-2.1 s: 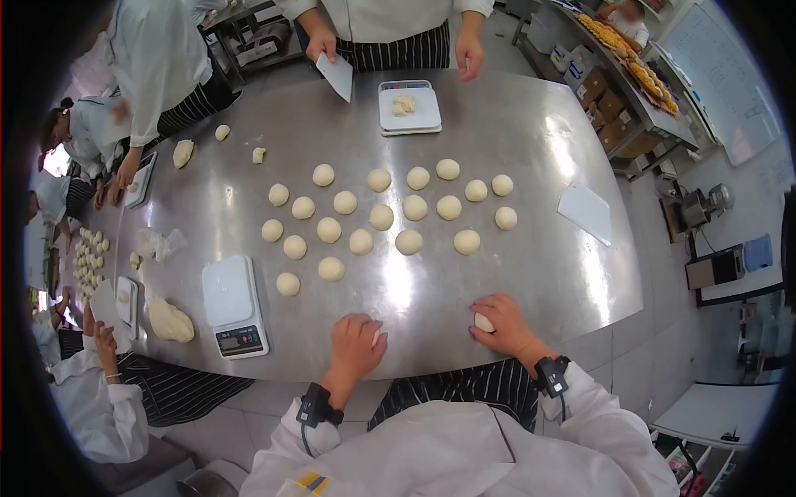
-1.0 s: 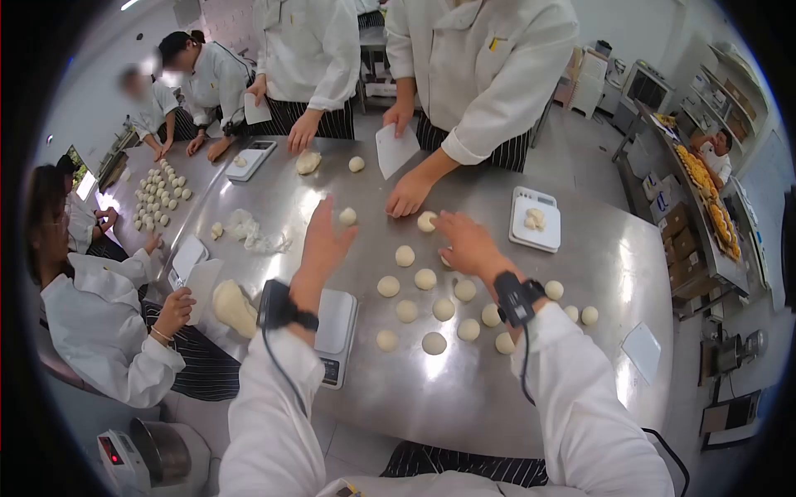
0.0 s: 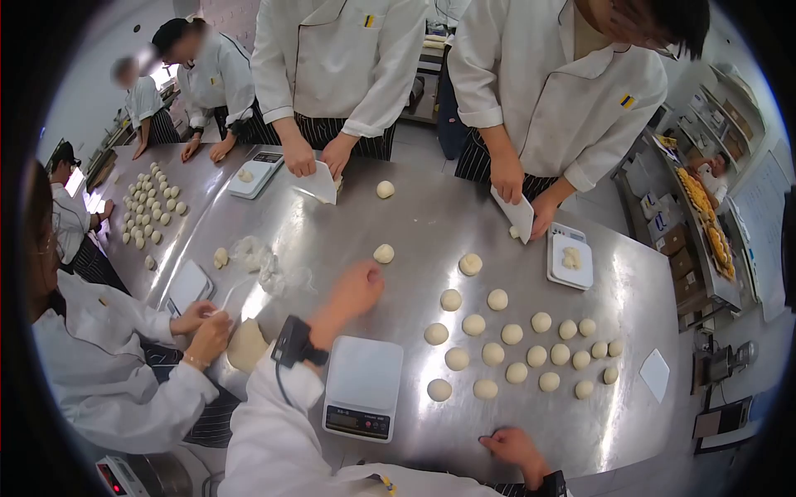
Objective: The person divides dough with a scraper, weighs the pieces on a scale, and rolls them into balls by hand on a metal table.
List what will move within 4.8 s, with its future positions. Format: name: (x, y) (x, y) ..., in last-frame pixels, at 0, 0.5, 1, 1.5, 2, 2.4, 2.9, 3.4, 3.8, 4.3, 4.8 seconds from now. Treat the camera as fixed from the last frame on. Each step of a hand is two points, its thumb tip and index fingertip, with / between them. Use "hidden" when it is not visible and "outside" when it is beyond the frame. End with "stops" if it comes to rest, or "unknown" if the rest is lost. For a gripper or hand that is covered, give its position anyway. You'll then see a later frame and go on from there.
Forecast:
dough ball: (587, 327) (587, 327) (587, 327) (587, 327) (586, 331) (607, 362) hidden hidden hidden hidden hidden
dough ball: (616, 348) (616, 348) (616, 348) (611, 348) (606, 349) (625, 406) hidden hidden hidden hidden hidden
left hand: (381, 284)/(376, 276) (382, 287)/(362, 271) (431, 316)/(428, 295) (492, 371)/(492, 361) (579, 335)/(587, 332) (602, 369)/(611, 361) (529, 457)/(534, 450) (498, 457)/(499, 450) (511, 444)/(512, 439) (524, 450)/(525, 447) (523, 461)/(523, 457)
right hand: (480, 441)/(492, 449) (485, 434)/(493, 449) (486, 436)/(491, 449) (607, 348)/(611, 339) (603, 356)/(604, 344) (618, 415)/(619, 399) (544, 446)/(550, 440) (548, 458)/(554, 454) (558, 436)/(564, 433) (546, 440)/(552, 438) (543, 454)/(550, 452)

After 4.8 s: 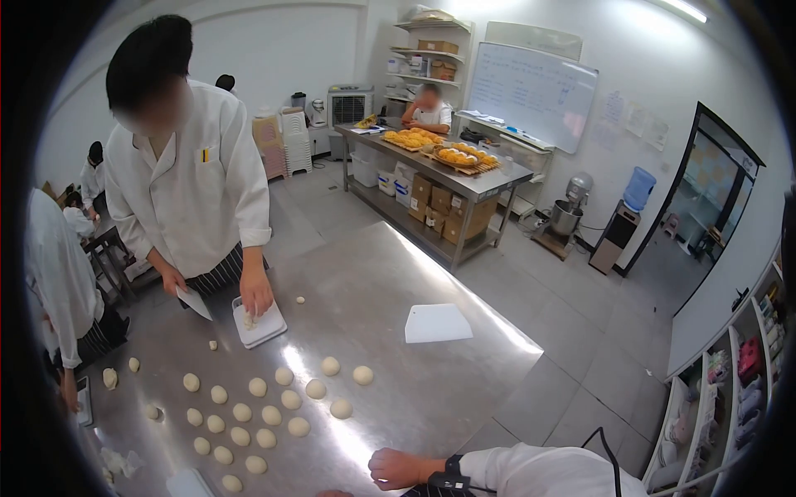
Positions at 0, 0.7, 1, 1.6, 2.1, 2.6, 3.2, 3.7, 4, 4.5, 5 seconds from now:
left hand: outside/(350, 495) (337, 493)/(333, 492) (349, 496)/(345, 496) outside outside outside outside outside (342, 493)/(340, 493) (351, 490)/(348, 491) (351, 493)/(346, 494)
right hand: (372, 480)/(375, 474) (385, 452)/(384, 450) (379, 474)/(380, 469) (388, 472)/(389, 469) (391, 464)/(388, 460) (383, 460)/(386, 458) (395, 465)/(392, 463) (390, 468)/(392, 466) (371, 468)/(375, 464) (369, 472)/(373, 469) (377, 474)/(379, 469)

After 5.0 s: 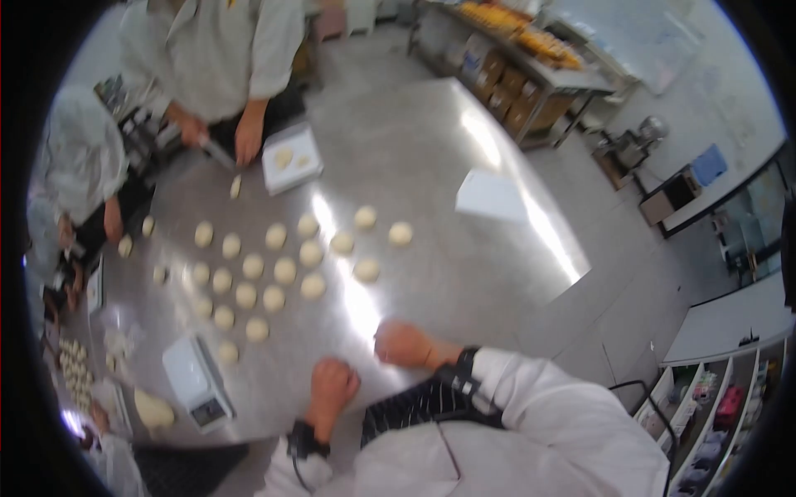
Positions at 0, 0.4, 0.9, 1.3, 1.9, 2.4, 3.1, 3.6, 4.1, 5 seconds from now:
dough ball: hidden hidden hidden (320, 381) (327, 243) (338, 207) (332, 212) stops
dough ball: hidden hidden hidden (412, 333) (398, 223) (386, 206) stops
left hand: (351, 375)/(346, 376) (344, 378)/(342, 378) (335, 376)/(333, 370) (329, 400)/(314, 369) (329, 254)/(330, 235) (342, 225)/(339, 196) (355, 406)/(347, 395) (342, 412)/(335, 401) (334, 411)/(323, 399) (310, 399)/(297, 388)
right hand: (385, 357)/(389, 352) (393, 356)/(393, 354) (398, 344)/(394, 338) (417, 352)/(400, 323) (395, 236)/(386, 218) (384, 226)/(381, 191) (287, 348)/(273, 315) (334, 374)/(319, 341) (460, 318)/(457, 288) (471, 313)/(484, 297)

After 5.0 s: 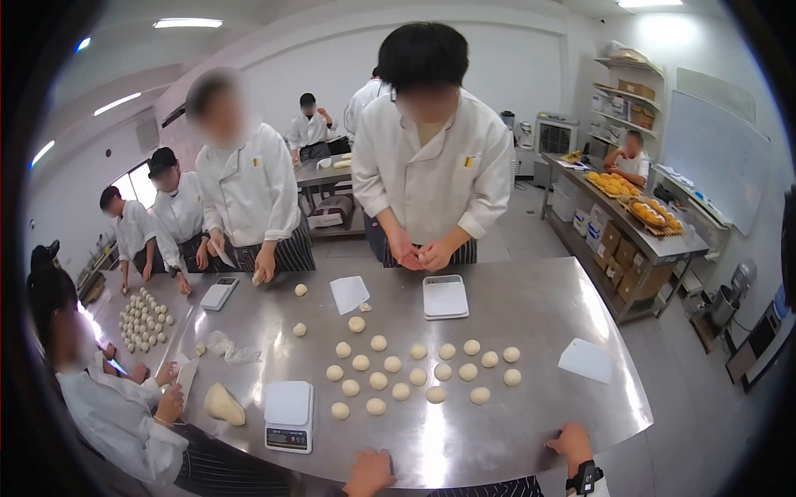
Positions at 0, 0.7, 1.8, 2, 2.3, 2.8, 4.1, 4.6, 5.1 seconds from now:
dough ball: (357, 324) (357, 324) (357, 324) (357, 324) (361, 324) (386, 347) (487, 453) (499, 437) hidden
left hand: (386, 471)/(380, 460) (397, 478)/(386, 458) (307, 337)/(297, 325) (311, 328)/(301, 313) (361, 332)/(365, 316) (373, 332)/(383, 321) (304, 330)/(303, 326) (379, 424)/(389, 415) unknown
right hand: (546, 445)/(560, 436) (553, 440)/(565, 434) (559, 436)/(570, 436) (557, 436)/(570, 434) (536, 417)/(549, 411) (472, 410)/(484, 406) (490, 439)/(490, 439) (492, 444)/(492, 432) unknown

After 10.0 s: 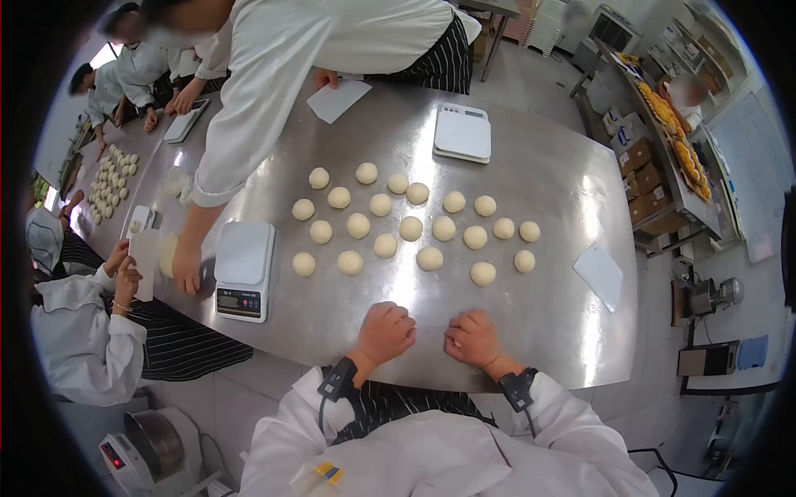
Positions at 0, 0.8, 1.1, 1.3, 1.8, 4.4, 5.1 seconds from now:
dough ball: (384, 332) (364, 347) (367, 340) (369, 335) (374, 321) hidden hidden
left hand: (408, 333)/(406, 330) (374, 343)/(373, 339) (401, 328)/(402, 323) (376, 335)/(376, 329) (385, 323)/(382, 320) unknown
right hand: (451, 341)/(450, 338) (478, 360)/(482, 358) (449, 342)/(456, 340) (483, 348)/(484, 343) (480, 337)/(484, 334) unknown

